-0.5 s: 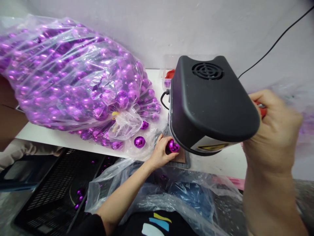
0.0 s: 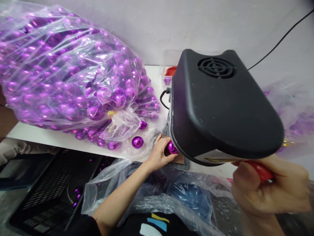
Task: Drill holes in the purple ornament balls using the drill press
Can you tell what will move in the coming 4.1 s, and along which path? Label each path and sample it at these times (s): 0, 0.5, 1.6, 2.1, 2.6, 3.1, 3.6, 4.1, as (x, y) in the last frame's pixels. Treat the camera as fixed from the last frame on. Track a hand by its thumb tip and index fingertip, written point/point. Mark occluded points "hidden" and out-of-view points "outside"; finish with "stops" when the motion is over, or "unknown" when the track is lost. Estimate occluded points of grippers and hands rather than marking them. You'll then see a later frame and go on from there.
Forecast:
red drill press lever handle: (258, 172) (239, 181) (211, 168) (225, 156) (244, 140) (276, 114) stops
purple ornament ball: (172, 147) (172, 147) (173, 147) (169, 164) hidden hidden hidden hidden
purple ornament ball: (137, 142) (137, 142) (137, 142) (137, 142) (137, 142) (151, 149) (164, 144) (172, 147)
left hand: (178, 155)/(175, 141) (177, 155)/(176, 141) (178, 155)/(175, 141) (170, 172)/(174, 154) (145, 156)/(146, 152) (148, 146)/(152, 138) (169, 147)/(165, 139) (176, 152)/(174, 142)
right hand: (234, 159)/(235, 154) (221, 168)/(218, 166) (201, 159)/(203, 161) (254, 104)/(240, 113) unknown

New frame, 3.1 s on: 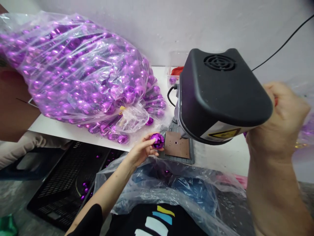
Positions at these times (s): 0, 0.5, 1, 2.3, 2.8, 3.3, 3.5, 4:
red drill press lever handle: (275, 102) (274, 101) (275, 100) (239, 165) (236, 166) (231, 166) (213, 156) (277, 118)
purple ornament ball: (158, 141) (170, 138) (177, 141) stops
left hand: (155, 138)/(158, 132) (174, 141)/(171, 134) (181, 146)/(179, 137) (183, 148)/(181, 140) (183, 149)/(180, 136) stops
right hand: (248, 87)/(241, 99) (255, 84)/(242, 100) (258, 85)/(241, 100) (221, 156)/(220, 154) (219, 156)/(217, 153) (213, 156)/(211, 153) (205, 149)/(202, 150) (258, 103)/(246, 108)

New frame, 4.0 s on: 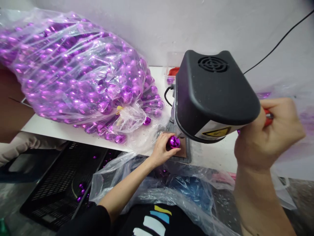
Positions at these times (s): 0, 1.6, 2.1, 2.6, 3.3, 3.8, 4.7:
red drill press lever handle: (267, 118) (264, 102) (265, 101) (267, 100) (265, 100) stops
purple ornament ball: hidden hidden hidden (152, 130) (165, 138) (170, 140) (173, 139)
left hand: (180, 148)/(176, 136) (152, 117)/(149, 117) unknown
right hand: (249, 104)/(239, 109) (239, 88)/(236, 98) (242, 88)/(237, 97) (243, 90)/(235, 94) (244, 88)/(236, 96) (244, 86)/(238, 99) (238, 91)/(235, 98)

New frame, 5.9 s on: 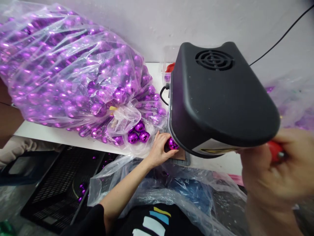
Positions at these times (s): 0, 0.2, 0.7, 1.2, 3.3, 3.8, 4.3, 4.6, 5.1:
red drill press lever handle: (275, 151) (250, 171) (236, 175) (232, 174) hidden hidden (278, 105) stops
purple ornament ball: (173, 144) (172, 143) (173, 143) (173, 143) (147, 177) hidden hidden hidden hidden
purple ornament ball: (144, 136) (144, 136) (144, 136) (144, 136) (144, 136) (143, 137) (152, 143) (164, 144) (173, 144)
left hand: (179, 151)/(174, 137) (179, 151)/(175, 137) (179, 151)/(175, 137) (180, 151)/(175, 137) (148, 148)/(146, 133) (150, 141)/(144, 129) (150, 144)/(152, 135) (168, 148)/(165, 137) (178, 150)/(175, 138)
right hand: (241, 138)/(239, 130) (225, 158)/(227, 153) (219, 162)/(215, 160) (217, 160)/(213, 159) unknown

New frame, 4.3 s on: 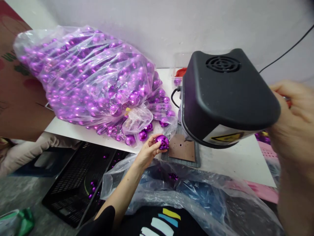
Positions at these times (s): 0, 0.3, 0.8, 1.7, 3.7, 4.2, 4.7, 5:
red drill press lever handle: (288, 102) (287, 102) (286, 102) (271, 160) (266, 162) (279, 148) (294, 131) (293, 130)
purple ornament ball: (162, 142) (174, 143) (183, 144) (182, 143) (182, 143) (175, 167) hidden hidden
purple ornament ball: (143, 135) (143, 135) (143, 135) (143, 135) (143, 135) (143, 135) (152, 129) (157, 130)
left hand: (161, 142)/(162, 135) (178, 148)/(174, 137) (187, 151)/(185, 139) (188, 152)/(184, 139) (188, 150)/(185, 137) (173, 162)/(173, 144) (154, 133)/(153, 123) (159, 133)/(158, 123)
right hand: (254, 93)/(247, 106) (255, 88)/(246, 103) (257, 88)/(247, 103) (246, 148)/(241, 146) (241, 150)/(237, 144) unknown

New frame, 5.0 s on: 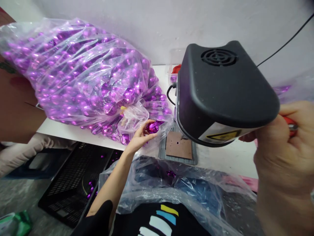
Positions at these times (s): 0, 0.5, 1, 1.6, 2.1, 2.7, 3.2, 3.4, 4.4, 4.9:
red drill press lever handle: (290, 126) (292, 107) (284, 98) (285, 97) (285, 100) (250, 165) (241, 168) (237, 168) hidden hidden
purple ornament ball: (154, 128) (165, 141) (175, 140) (180, 142) (179, 142) (179, 142) (178, 141) (179, 141) (179, 143) (160, 176)
left hand: (156, 132)/(155, 121) (164, 140)/(167, 134) (179, 146)/(176, 134) (181, 148)/(182, 137) (185, 147)/(181, 136) (185, 148)/(182, 137) (185, 148)/(181, 137) (185, 148)/(181, 137) (186, 147)/(182, 137) (154, 154)/(160, 141)
right hand: (254, 112)/(248, 117) (263, 93)/(247, 101) (261, 86)/(246, 97) (259, 85)/(244, 95) (254, 90)/(244, 95) (227, 155)/(231, 154) (224, 159)/(224, 158) (219, 158)/(219, 155) unknown

